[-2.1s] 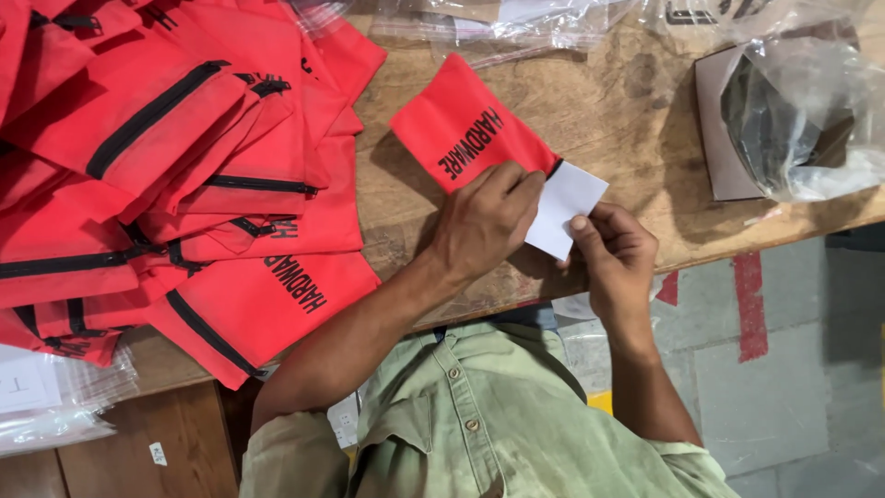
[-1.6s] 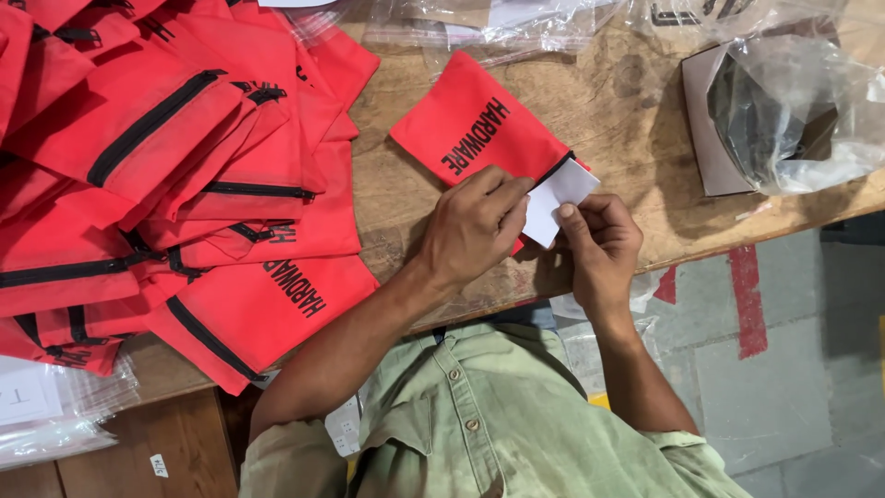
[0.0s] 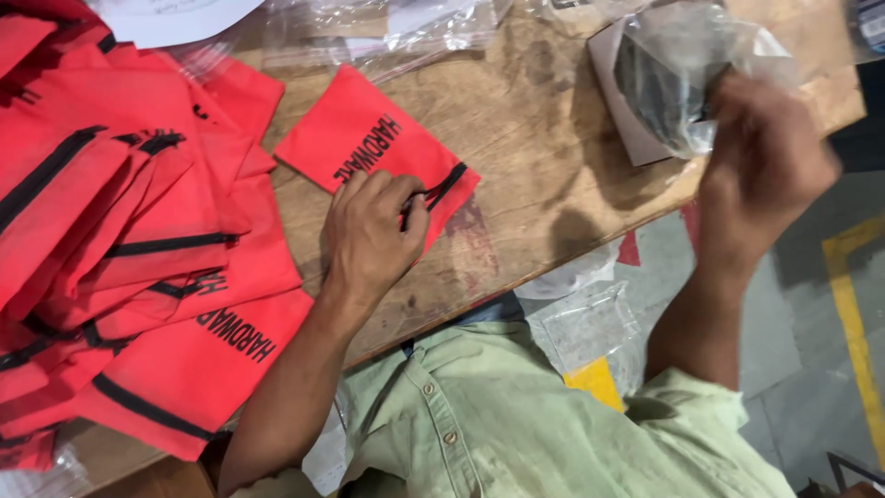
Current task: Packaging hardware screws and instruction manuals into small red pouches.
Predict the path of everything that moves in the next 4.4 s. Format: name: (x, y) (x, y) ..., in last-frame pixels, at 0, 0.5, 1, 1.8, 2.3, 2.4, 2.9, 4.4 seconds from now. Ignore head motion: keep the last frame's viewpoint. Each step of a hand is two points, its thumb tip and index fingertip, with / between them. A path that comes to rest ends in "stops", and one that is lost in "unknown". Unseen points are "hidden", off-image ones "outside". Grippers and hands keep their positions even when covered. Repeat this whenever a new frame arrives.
left hand: (419, 201)/(417, 191) (420, 203)/(418, 194) (421, 201)/(416, 195) (418, 202)/(412, 194) (416, 201)/(410, 195) (414, 200)/(406, 195) (410, 189)/(400, 181) (437, 201)/(424, 193)

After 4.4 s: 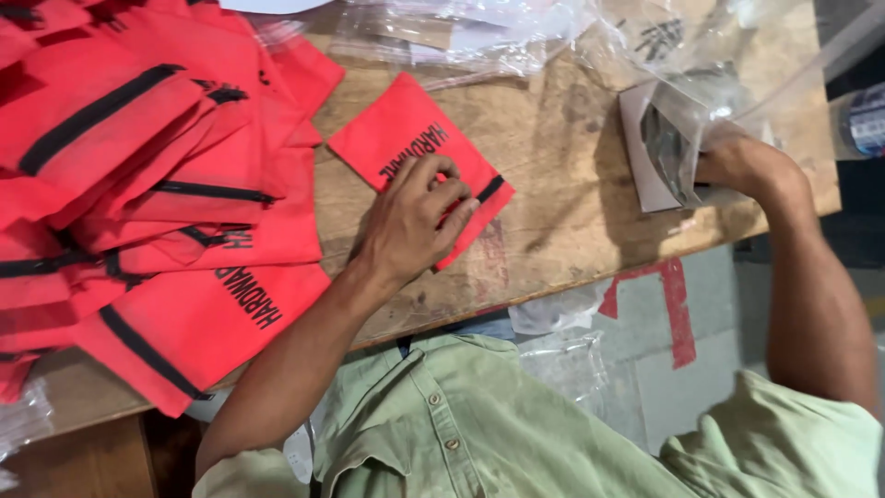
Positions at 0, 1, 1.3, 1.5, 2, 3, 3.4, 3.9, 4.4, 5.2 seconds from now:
handful of small black screws: hidden hidden hidden hidden (347, 164) (347, 139) (350, 132) (356, 134) (351, 134) (346, 136)
left hand: (472, 208)/(460, 199) (473, 195)/(463, 193) (431, 162)/(460, 163) (410, 147)/(459, 146) (309, 110)/(360, 90) (312, 110)/(359, 82) (354, 136)/(358, 74) (340, 122)/(357, 79) (303, 107)/(361, 83) (286, 102)/(357, 73)
right hand: (717, 151)/(698, 147) (717, 129)/(737, 104) (780, 155)/(765, 155) (569, 166)/(555, 148) (365, 111)/(345, 96) (382, 37)/(369, 44) (387, 21)/(376, 38) (386, 31)/(376, 56) (360, 88)/(342, 95) (366, 139)/(343, 119)

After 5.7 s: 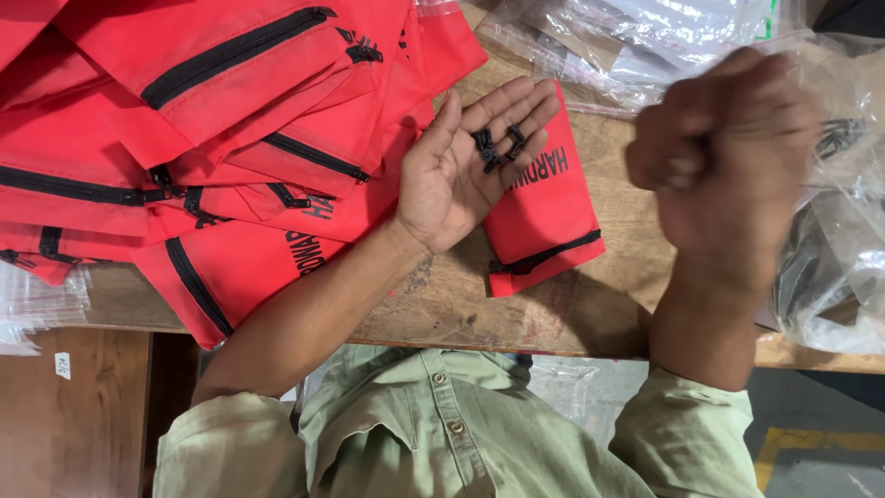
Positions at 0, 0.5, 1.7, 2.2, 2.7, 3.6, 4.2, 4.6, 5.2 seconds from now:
red HARDWARE zipper pouch: (539, 196) (539, 196) (539, 196) (539, 196) (539, 196) (539, 196) (539, 196) (529, 143) (533, 156)
handful of small black screws: (498, 147) (520, 156) (499, 150) (500, 144) (500, 138) (496, 141) (540, 170) (642, 240) (584, 231)
left hand: (447, 88)/(532, 80) (481, 105)/(552, 99) (449, 90)/(535, 77) (446, 84)/(536, 72) (443, 84)/(538, 74) (437, 85)/(530, 69) (522, 174)/(594, 111) (580, 245)/(573, 192) (569, 242)/(557, 236)

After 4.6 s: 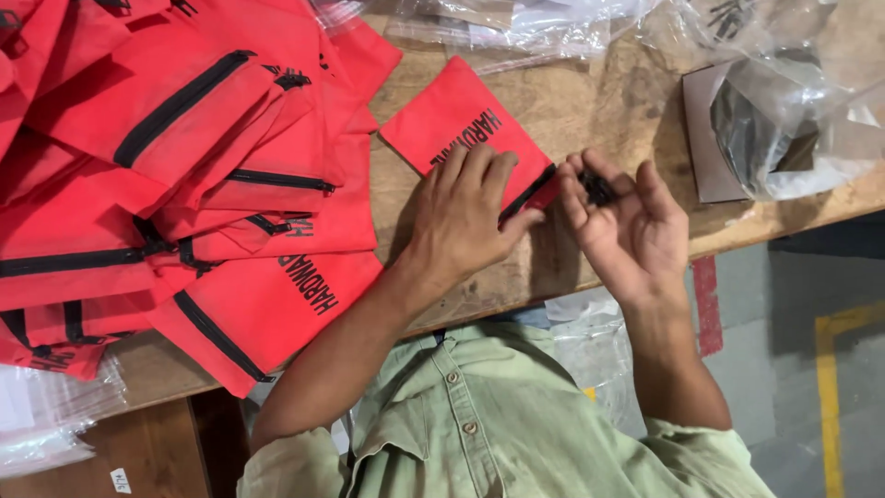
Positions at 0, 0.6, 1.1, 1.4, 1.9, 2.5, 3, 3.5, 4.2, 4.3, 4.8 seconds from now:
red HARDWARE zipper pouch: (467, 136) (474, 149) (475, 140) (481, 149) (472, 159) (461, 155) (450, 144) (465, 130) (446, 174) (440, 165) (425, 174)
handful of small black screws: (596, 187) (540, 195) hidden hidden hidden hidden hidden hidden hidden hidden hidden
left hand: (536, 207)/(513, 162) (523, 206)/(509, 204) (513, 180)/(508, 169) (509, 176)/(503, 169) (509, 194)/(500, 179) (488, 186)/(480, 178) (497, 214)/(485, 189) (470, 152)/(467, 139) (406, 197)/(403, 183) (403, 232)/(402, 205) (403, 251)/(392, 212)
right hand: (652, 159)/(590, 156) (598, 159)/(530, 174) (623, 140)/(534, 164) (593, 209)/(574, 186) (587, 227)/(580, 209) (469, 274)/(454, 253) (466, 282)/(472, 232) (489, 236)/(480, 183) (488, 260)/(484, 244) (469, 256)/(460, 236) (426, 247)/(412, 234)

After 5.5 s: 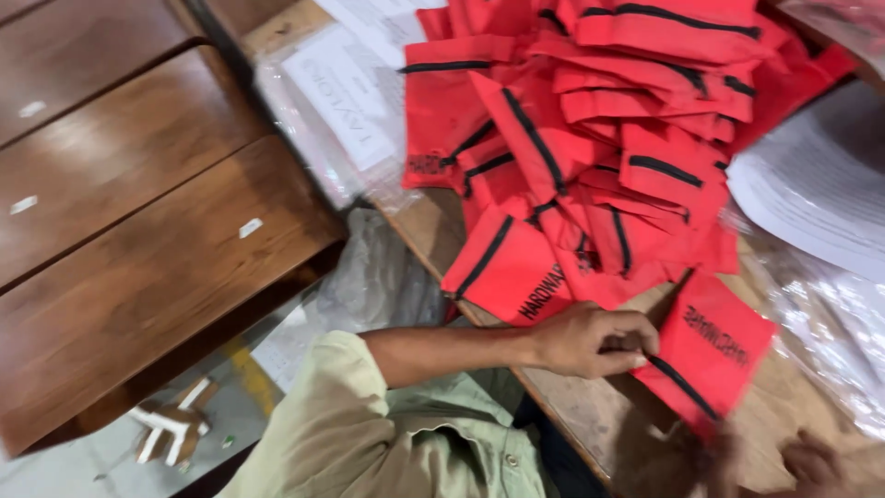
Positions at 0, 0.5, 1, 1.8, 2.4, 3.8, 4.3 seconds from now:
left hand: (640, 362)/(649, 345) (631, 377)/(659, 334) (627, 395)/(659, 362) (786, 452)/(796, 449) (768, 442)/(785, 441) (749, 447)/(758, 435) (749, 447)/(759, 435)
right hand: (742, 432)/(772, 439) (786, 271)/(801, 240) (806, 117)/(829, 79) outside outside outside outside

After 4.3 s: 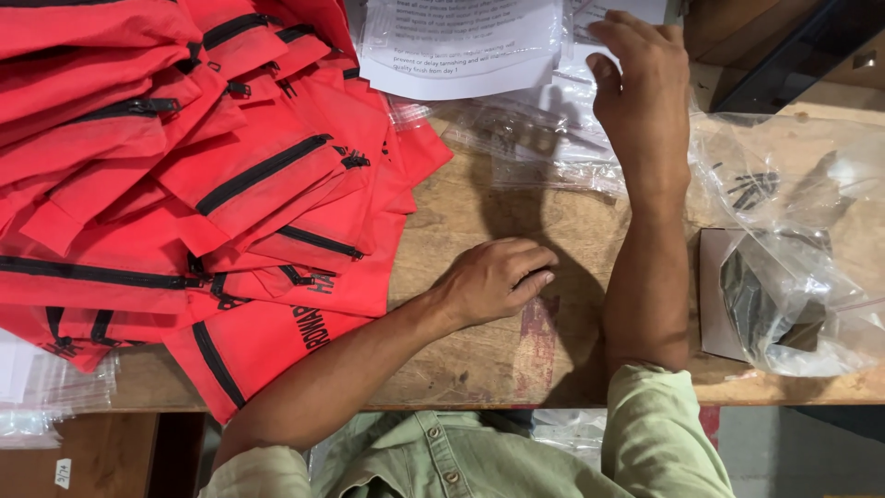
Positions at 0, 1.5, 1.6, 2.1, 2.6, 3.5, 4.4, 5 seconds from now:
printed white instruction sheet: (463, 39) (525, 48) (581, 74) (771, 218) (567, 249) (564, 254) (549, 251) (550, 252)
left hand: (548, 280)/(549, 261) (549, 266)/(557, 245) (548, 256)/(554, 235) (540, 279)/(556, 215) (498, 202)/(493, 166) (502, 212)/(487, 170) (506, 209)/(508, 204) (506, 209)/(507, 210)
right hand: (602, 59)/(594, 34) (675, 53)/(649, 61) (770, 75)/(738, 78) (768, 294)/(769, 288) (627, 288)/(652, 268) (606, 299)/(632, 265) (531, 323)/(521, 281) (540, 320)/(521, 280)

